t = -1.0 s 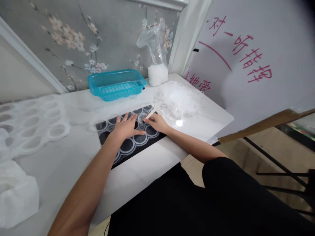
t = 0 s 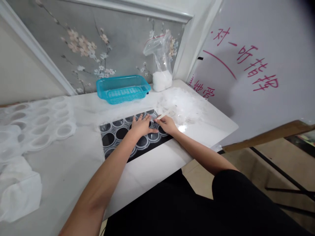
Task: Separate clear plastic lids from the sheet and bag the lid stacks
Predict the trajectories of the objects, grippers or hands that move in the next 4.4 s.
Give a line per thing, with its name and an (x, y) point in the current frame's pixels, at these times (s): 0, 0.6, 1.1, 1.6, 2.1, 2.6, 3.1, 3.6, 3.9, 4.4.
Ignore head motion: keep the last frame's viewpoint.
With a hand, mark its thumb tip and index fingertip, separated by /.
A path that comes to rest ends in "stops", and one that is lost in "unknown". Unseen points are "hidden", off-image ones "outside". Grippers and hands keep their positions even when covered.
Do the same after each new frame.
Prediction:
white flat tweezers: (161, 116) (161, 117) (166, 102) (176, 124) (173, 132) (173, 127) (162, 133) (178, 109) (154, 136) (154, 139)
left hand: (159, 129)/(151, 115) (158, 130)/(149, 113) (158, 130)/(149, 112) (163, 130)/(154, 116) (162, 137)/(156, 118) (158, 138)/(152, 116) (150, 145)/(149, 121) (151, 144)/(148, 118) (140, 152)/(135, 128) (139, 154)/(134, 129)
right hand: (155, 120)/(155, 123) (156, 120)/(155, 122) (164, 104)/(161, 105) (168, 126)/(166, 129) (163, 134)/(161, 135) (161, 129)/(159, 131) (154, 138)/(152, 139) (164, 113)/(161, 115) (140, 144)/(140, 145) (141, 146)/(139, 147)

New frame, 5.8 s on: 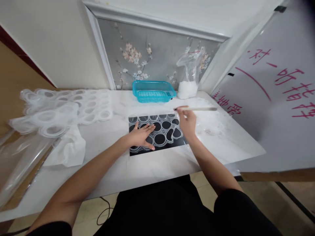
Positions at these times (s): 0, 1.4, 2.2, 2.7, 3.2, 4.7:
white flat tweezers: (196, 109) (157, 133) (150, 136) (147, 142) hidden (147, 121)
left hand: (156, 149)/(156, 126) (147, 150)/(144, 127) (137, 154)/(135, 128) (139, 152)/(137, 127) (139, 153)/(136, 128) (131, 140)/(135, 140)
right hand: (179, 109)/(175, 111) (149, 127)/(147, 128) (139, 147)/(137, 149) (142, 132)/(138, 135) unknown

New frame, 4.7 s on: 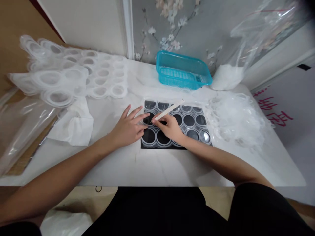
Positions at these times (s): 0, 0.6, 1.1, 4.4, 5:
white flat tweezers: (168, 111) (168, 114) (234, 78) (210, 116) (182, 112)
right hand: (152, 121)/(153, 120) (151, 122)/(151, 122) (213, 76)/(206, 75) (194, 116)/(189, 118) (167, 118)/(166, 120)

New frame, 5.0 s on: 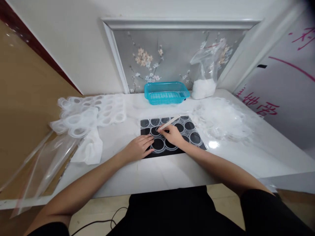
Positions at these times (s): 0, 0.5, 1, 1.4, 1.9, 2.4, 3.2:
white flat tweezers: (169, 123) (169, 124) (159, 143) (201, 109) (200, 118) (186, 121) (181, 123)
left hand: (155, 150)/(156, 142) (155, 151)/(155, 140) (154, 152)/(156, 140) (154, 151)/(155, 142) (168, 126)/(164, 119) (161, 121)/(159, 122) (158, 119)/(153, 122)
right hand: (158, 130)/(158, 132) (157, 133)/(157, 134) (157, 137)/(153, 139) (186, 109)/(182, 112) (183, 119)/(179, 121) (173, 127)/(171, 127) (168, 132)/(168, 132)

